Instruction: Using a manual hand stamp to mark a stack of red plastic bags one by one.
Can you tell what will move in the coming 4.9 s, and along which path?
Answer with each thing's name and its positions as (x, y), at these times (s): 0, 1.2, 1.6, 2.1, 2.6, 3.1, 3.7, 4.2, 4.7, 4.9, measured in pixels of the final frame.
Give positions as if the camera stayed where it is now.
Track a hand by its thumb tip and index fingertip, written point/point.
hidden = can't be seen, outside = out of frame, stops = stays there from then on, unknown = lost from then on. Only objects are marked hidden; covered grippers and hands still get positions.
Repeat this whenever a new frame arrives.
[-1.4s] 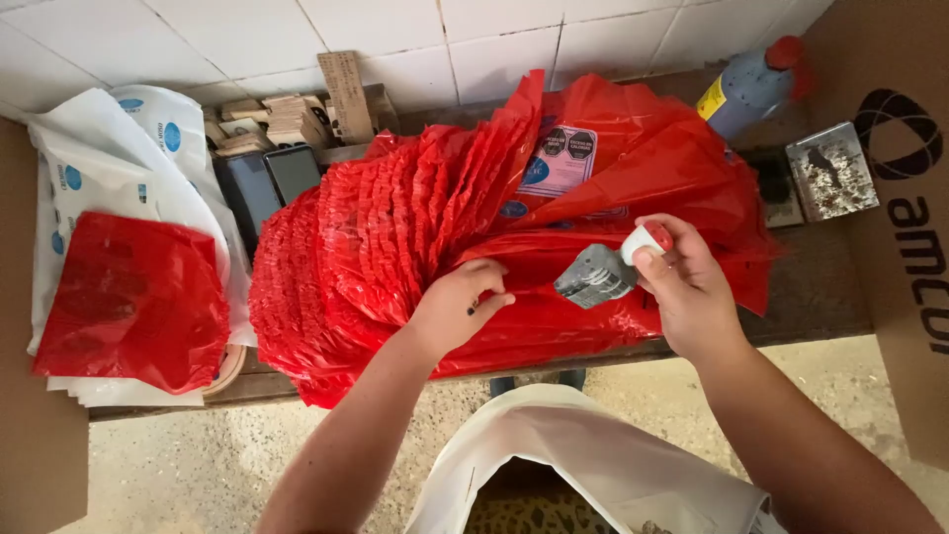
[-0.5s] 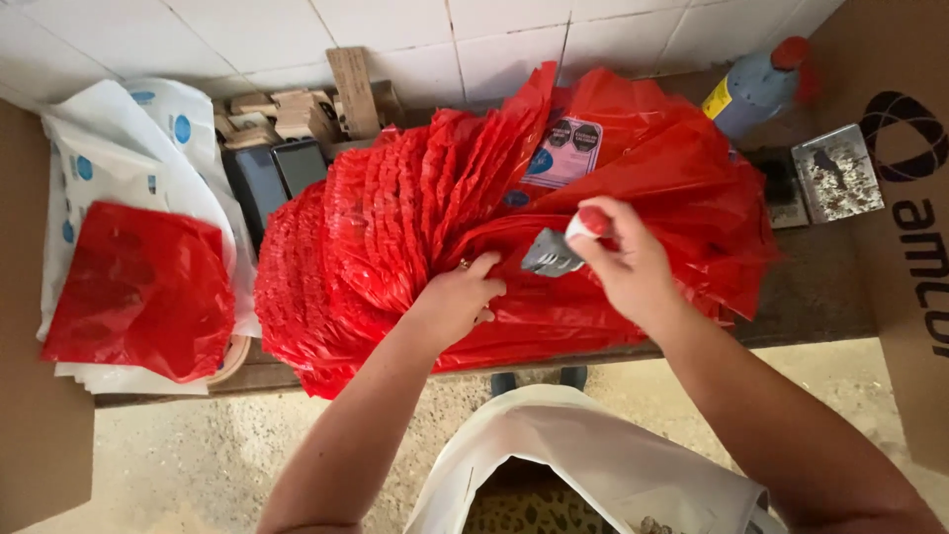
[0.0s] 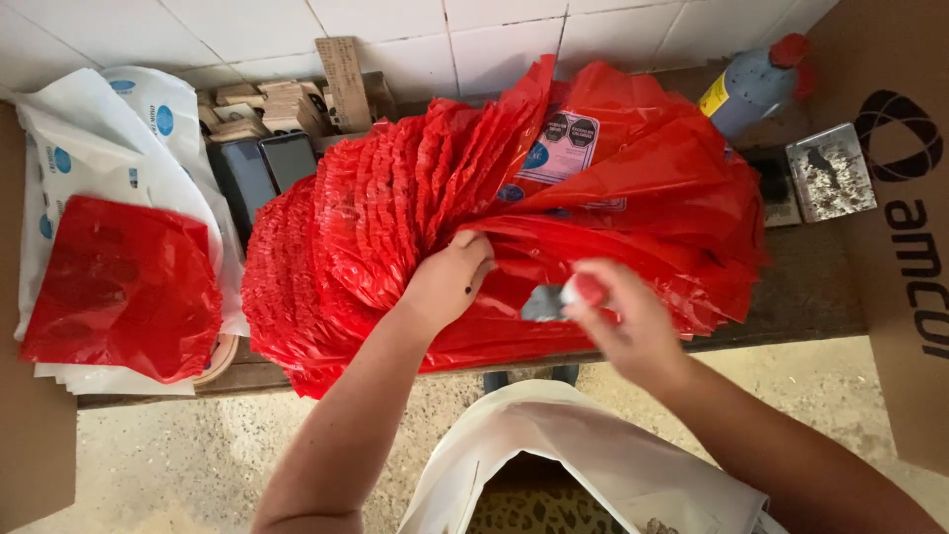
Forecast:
hand stamp with red and white handle: (564, 297) (520, 282) (579, 232) (836, 146) (795, 150) (817, 134) (543, 282) (511, 282) (576, 263) (592, 271)
large stack of red plastic bags: (494, 227) (494, 225) (499, 223) (497, 234) (500, 246) (511, 235) (507, 230) (502, 231) stops
left hand: (492, 260)/(488, 258) (484, 253)/(483, 250) (478, 307)/(476, 292) (491, 290)/(486, 298) (475, 307)/(477, 310) (477, 297)/(474, 294) (475, 283)/(470, 270) (465, 327)/(479, 308) (484, 305)/(494, 283) (475, 297)/(480, 285)
right hand: (570, 307)/(577, 265) (521, 296)/(520, 262) (594, 241)/(608, 195) (849, 150)/(869, 111) (803, 155)/(813, 122) (830, 134)/(852, 101) (557, 286)/(564, 240) (509, 295)/(512, 262) (599, 263)/(619, 226) (617, 270)/(634, 240)

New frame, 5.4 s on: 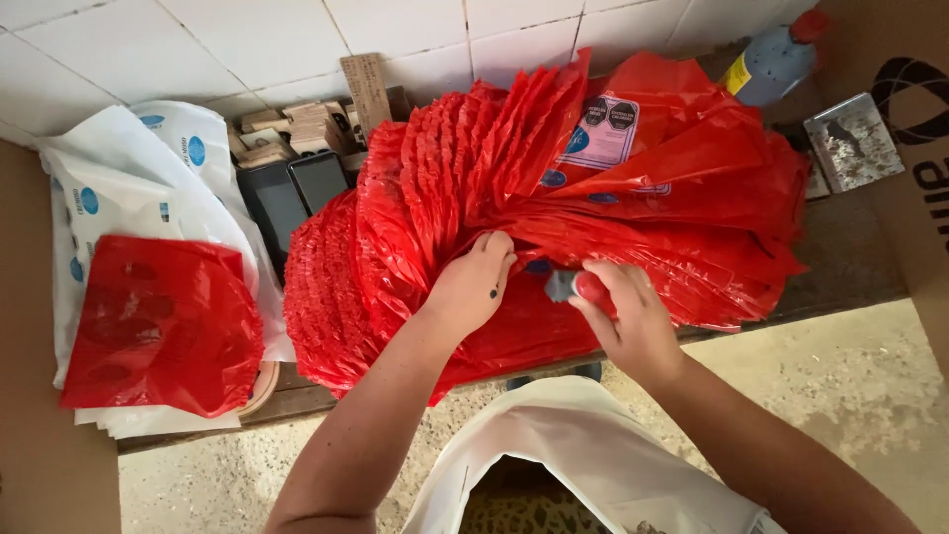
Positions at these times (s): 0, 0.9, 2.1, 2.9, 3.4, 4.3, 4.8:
hand stamp with red and white handle: (575, 285) (645, 241) (782, 201) (857, 104) (843, 173) (911, 194) (835, 174)
open metal ink pad case: (832, 148) (832, 148) (832, 148) (832, 148) (834, 147) (859, 236) (859, 236)
left hand: (516, 266)/(500, 254) (549, 296)/(550, 271) (536, 297)/(527, 290) (533, 297)/(525, 309) (536, 298)/(533, 303) (540, 294)/(542, 285) (520, 306)/(530, 327)
right hand: (570, 301)/(583, 266) (658, 235)/(676, 200) (814, 208)/(837, 170) (869, 104)/(899, 63) (828, 181)/(844, 160) (908, 214)/(916, 183) (844, 183)/(839, 149)

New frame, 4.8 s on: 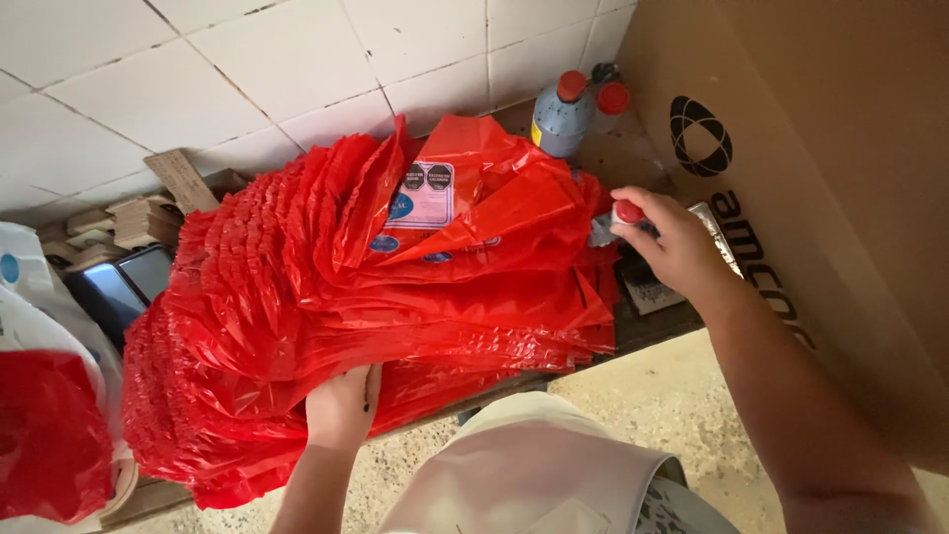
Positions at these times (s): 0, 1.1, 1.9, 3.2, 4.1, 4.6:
hand stamp with red and white handle: (614, 221) (648, 234) (447, 363) (469, 348) (386, 316) (446, 325)
large stack of red plastic bags: (378, 304) (384, 306) (372, 290) (364, 296) (354, 297) (375, 288)
left hand: (357, 373)/(361, 395) (384, 352)/(367, 361) (383, 349)/(375, 334) (380, 330)/(372, 342) (365, 345)/(364, 341) (378, 322)/(388, 316)
right hand: (619, 230)/(616, 197) (645, 242)/(654, 209) (462, 336)/(449, 317) (483, 353)/(497, 319) (384, 320)/(385, 289) (455, 331)/(468, 292)

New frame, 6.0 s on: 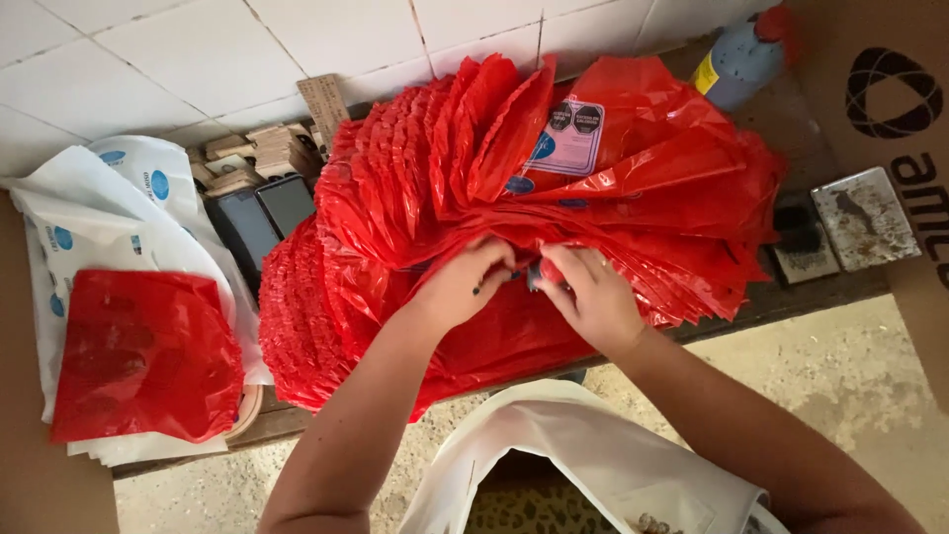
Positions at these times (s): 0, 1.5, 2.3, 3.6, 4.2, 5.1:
hand stamp with red and white handle: (544, 273) (838, 209) (828, 199) (603, 302) (559, 236) (545, 245)
left hand: (514, 277)/(515, 265) (497, 252)/(493, 253) (495, 270)/(493, 264) (496, 256)/(508, 248) (518, 261)/(513, 267) (518, 261)/(516, 230)
right hand: (540, 283)/(544, 249) (862, 210)/(902, 173) (834, 204)/(844, 174) (610, 308)/(626, 267) (562, 233)/(576, 194) (542, 247)/(545, 208)

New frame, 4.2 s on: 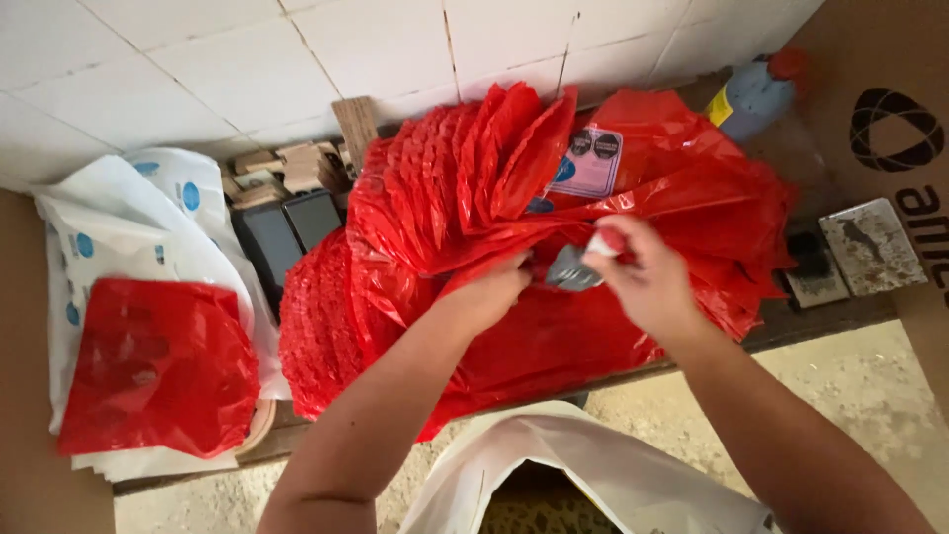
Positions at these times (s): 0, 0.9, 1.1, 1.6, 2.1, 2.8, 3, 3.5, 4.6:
hand stamp with red and white handle: (584, 258) (569, 266) (625, 244) (561, 282) (644, 256) (576, 260) (667, 238) (876, 232) (626, 308)
left hand: (541, 281)/(536, 288) (537, 282)/(534, 251) (530, 277)/(535, 254) (533, 289)/(532, 280) (526, 276)/(525, 286) (526, 301)/(525, 288) (531, 293)/(526, 282) (516, 283)/(507, 285) (514, 261)/(504, 282)
right hand: (588, 255)/(602, 218) (566, 268)/(569, 231) (638, 241)/(657, 200) (561, 291)/(565, 259) (659, 255)/(678, 212) (564, 264)/(572, 226) (680, 247)/(705, 197) (887, 237)/(897, 205) (635, 312)/(647, 266)

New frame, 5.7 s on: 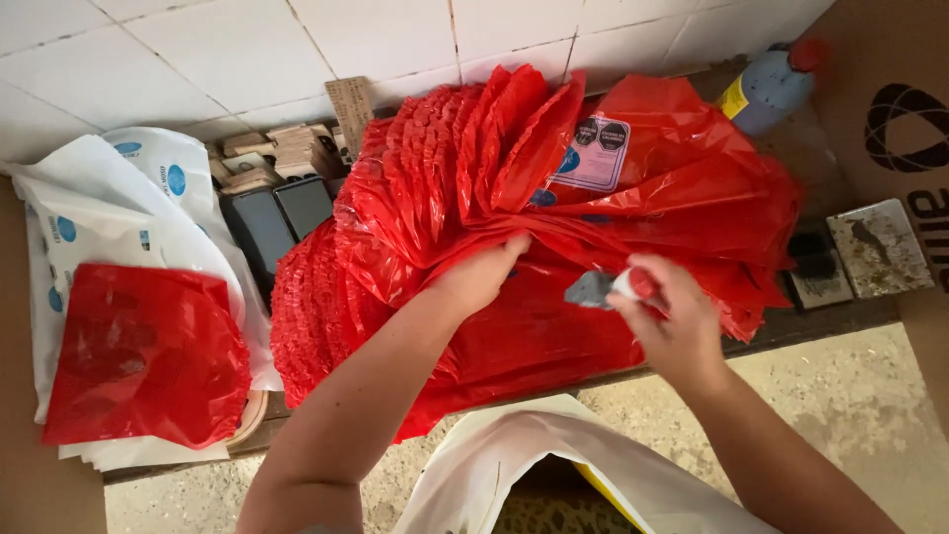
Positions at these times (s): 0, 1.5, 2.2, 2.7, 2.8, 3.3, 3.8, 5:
hand stamp with red and white handle: (609, 288) (558, 278) (637, 267) (561, 257) (568, 249) (902, 221) (853, 226) (561, 282)
left hand: (542, 230)/(524, 245) (523, 267)/(525, 252) (525, 268)/(521, 269) (518, 274)/(523, 253) (518, 262)/(516, 238) (491, 267)/(515, 262) (513, 268)/(518, 262) (507, 254)/(521, 239)
right hand: (612, 301)/(633, 262) (556, 287)/(563, 254) (645, 273)/(669, 231) (556, 263)/(565, 229) (558, 251)/(566, 213) (910, 230)/(937, 197) (861, 232)/(870, 201) (555, 296)/(569, 260)

